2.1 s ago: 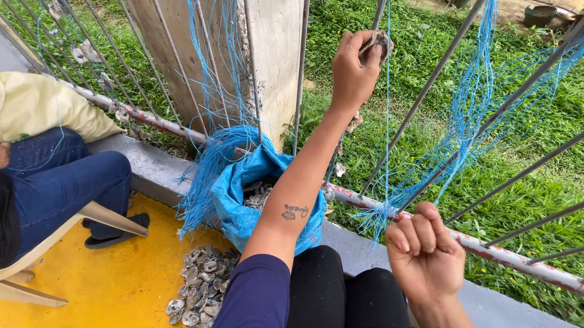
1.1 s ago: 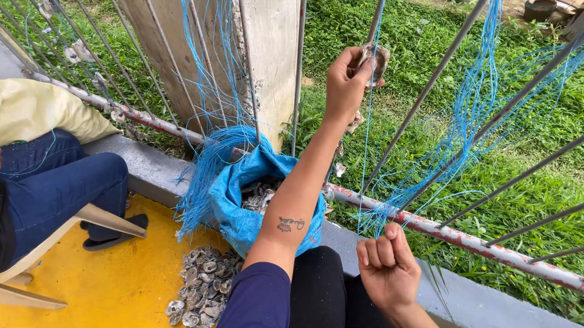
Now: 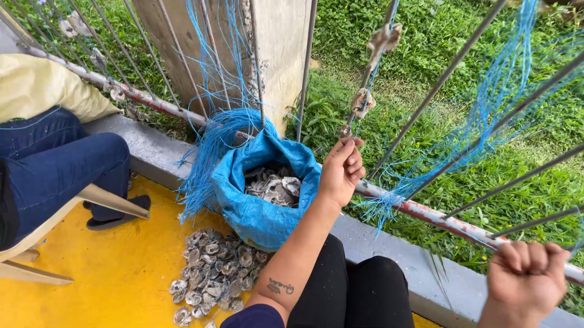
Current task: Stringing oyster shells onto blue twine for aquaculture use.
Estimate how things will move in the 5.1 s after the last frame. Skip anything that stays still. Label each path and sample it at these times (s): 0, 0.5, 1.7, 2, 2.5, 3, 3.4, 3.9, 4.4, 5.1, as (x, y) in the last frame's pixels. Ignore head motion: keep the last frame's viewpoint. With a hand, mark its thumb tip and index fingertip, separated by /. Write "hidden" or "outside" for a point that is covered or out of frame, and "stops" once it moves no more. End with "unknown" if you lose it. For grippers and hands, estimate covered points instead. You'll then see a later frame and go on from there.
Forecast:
blue twine strand: (368, 96) (399, 126) (334, 107) (348, 124) (402, 143) (408, 140) (400, 144) (413, 145) (404, 147) (407, 144)
left hand: (350, 142)/(358, 143) (385, 227)/(388, 232) (342, 207)/(339, 207) (346, 216)/(343, 218) (350, 227)/(348, 225) (258, 184)/(257, 180) (259, 186)/(258, 180) (270, 200)/(270, 193) (270, 203)/(286, 192) (277, 171)/(275, 164)
right hand: (569, 258)/(550, 262) (536, 274)/(533, 274) (380, 215)/(394, 196) (396, 245)/(404, 242) (370, 241)/(372, 237) (391, 241)/(393, 237) stops

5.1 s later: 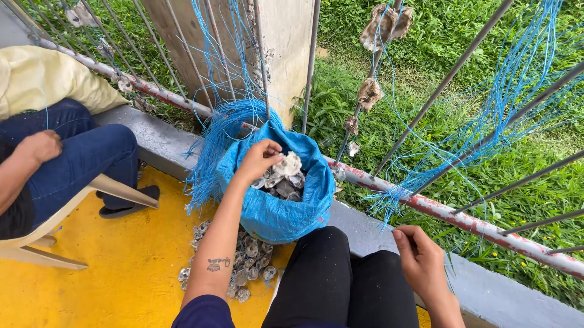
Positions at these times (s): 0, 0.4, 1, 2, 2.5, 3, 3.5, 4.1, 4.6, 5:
blue twine strand: (415, 135) (422, 128) (425, 129) (418, 132) (428, 127) (428, 123) (435, 112) (451, 98) (484, 80) (485, 82)
pale flat oyster shell: (288, 165) (307, 144) (278, 149) hidden hidden hidden hidden hidden hidden hidden
rough cupped oyster shell: hidden hidden hidden hidden (296, 131) (322, 135) (343, 131) (337, 151) (357, 163) (364, 167)
left hand: (282, 161)/(280, 154) (295, 144)/(294, 136) (274, 147)/(272, 141) (286, 157)/(289, 145) (291, 128)/(288, 123) (312, 135)/(317, 126) (341, 147)/(337, 138) (333, 137)/(341, 138) (363, 151)/(375, 153) (369, 151)/(381, 158)
right hand: (397, 234)/(398, 232) (400, 214)/(399, 212) (395, 206)/(390, 204) (394, 209)/(391, 209) (397, 200)/(390, 200) (402, 191)/(396, 190) (405, 189)/(401, 186) (409, 181)/(406, 176) (408, 176)/(413, 172) (402, 174)/(408, 171)

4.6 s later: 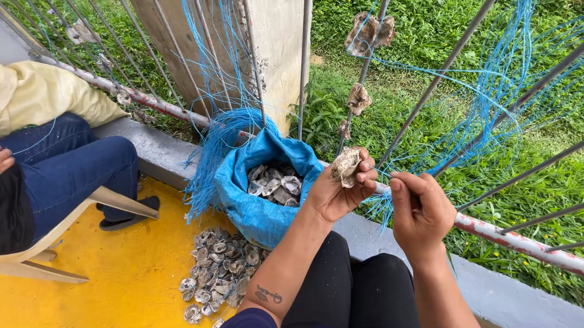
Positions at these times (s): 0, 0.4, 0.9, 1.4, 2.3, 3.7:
blue twine strand: (461, 83) (462, 84) (462, 84) (465, 88) (455, 93) (458, 70)
rough cupped oyster shell: (346, 167) (353, 170) (354, 171) (363, 177) (371, 180) (375, 188)
left hand: (351, 154)/(362, 157) (357, 155)/(369, 161) (359, 153)/(368, 160) (362, 156)/(370, 160) (367, 160)/(372, 162) (378, 190)/(378, 178)
right hand: (394, 177)/(399, 174) (389, 176)/(394, 173) (388, 175)/(393, 172) (385, 176)/(389, 173) (387, 180)/(387, 179) (394, 209)/(395, 203)

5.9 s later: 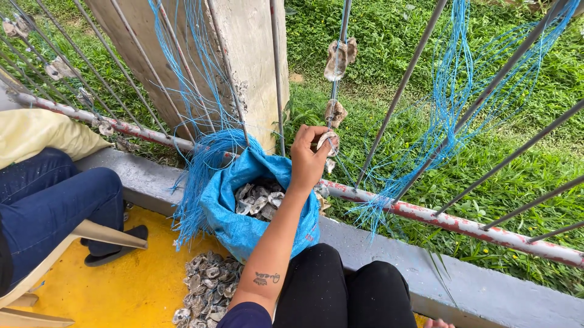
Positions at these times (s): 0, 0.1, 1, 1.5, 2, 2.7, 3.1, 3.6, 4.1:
blue twine strand: hidden (402, 213) (349, 175) (352, 170) (349, 163) (345, 143) (359, 143) (378, 126) (397, 132)
rough cupped oyster shell: (328, 143) (330, 145) (342, 141) (342, 143) (342, 140) (332, 109) (335, 111) (333, 114) (339, 130)
left hand: (334, 138)/(330, 132) (337, 141)/(331, 133) (347, 138)/(345, 130) (344, 140)/(340, 132) (346, 136)/(341, 128) (338, 105)/(333, 103) (341, 107)/(336, 103) (338, 110)/(333, 108) (345, 125)/(337, 125)

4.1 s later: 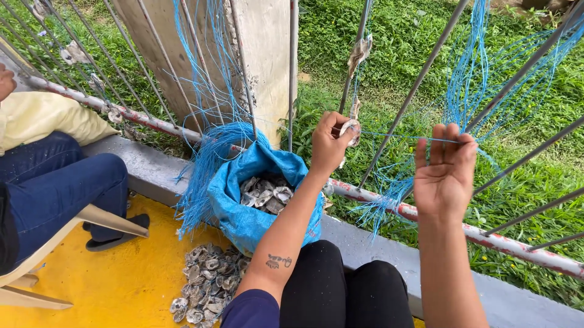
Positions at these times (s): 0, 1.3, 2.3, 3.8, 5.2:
blue twine strand: (411, 138) (376, 38) (366, 109) (368, 184) (353, 195)
right hand: (476, 146)/(464, 138) (375, 98)/(352, 96) (363, 115)/(366, 99) (386, 228)/(376, 223) (338, 303)/(324, 301)

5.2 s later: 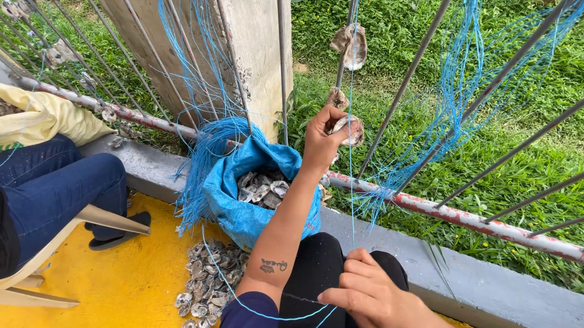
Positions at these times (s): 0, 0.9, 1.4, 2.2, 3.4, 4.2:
blue twine strand: (351, 187) (346, 197) (344, 194) (324, 162) (322, 167) (341, 148)
rough cupped oyster shell: (349, 130) (350, 139) (346, 138) (330, 105) stops
left hand: (356, 124)/(348, 124) (355, 135)/(348, 129) (353, 136)/(348, 127) (339, 187)/(352, 189) (322, 190)/(329, 193) (234, 195)/(239, 200)
right hand: (339, 296)/(324, 294) (320, 298)/(314, 295) (324, 310)/(314, 301) (378, 203)/(372, 199) (382, 201)/(372, 183) (373, 141)/(378, 140)

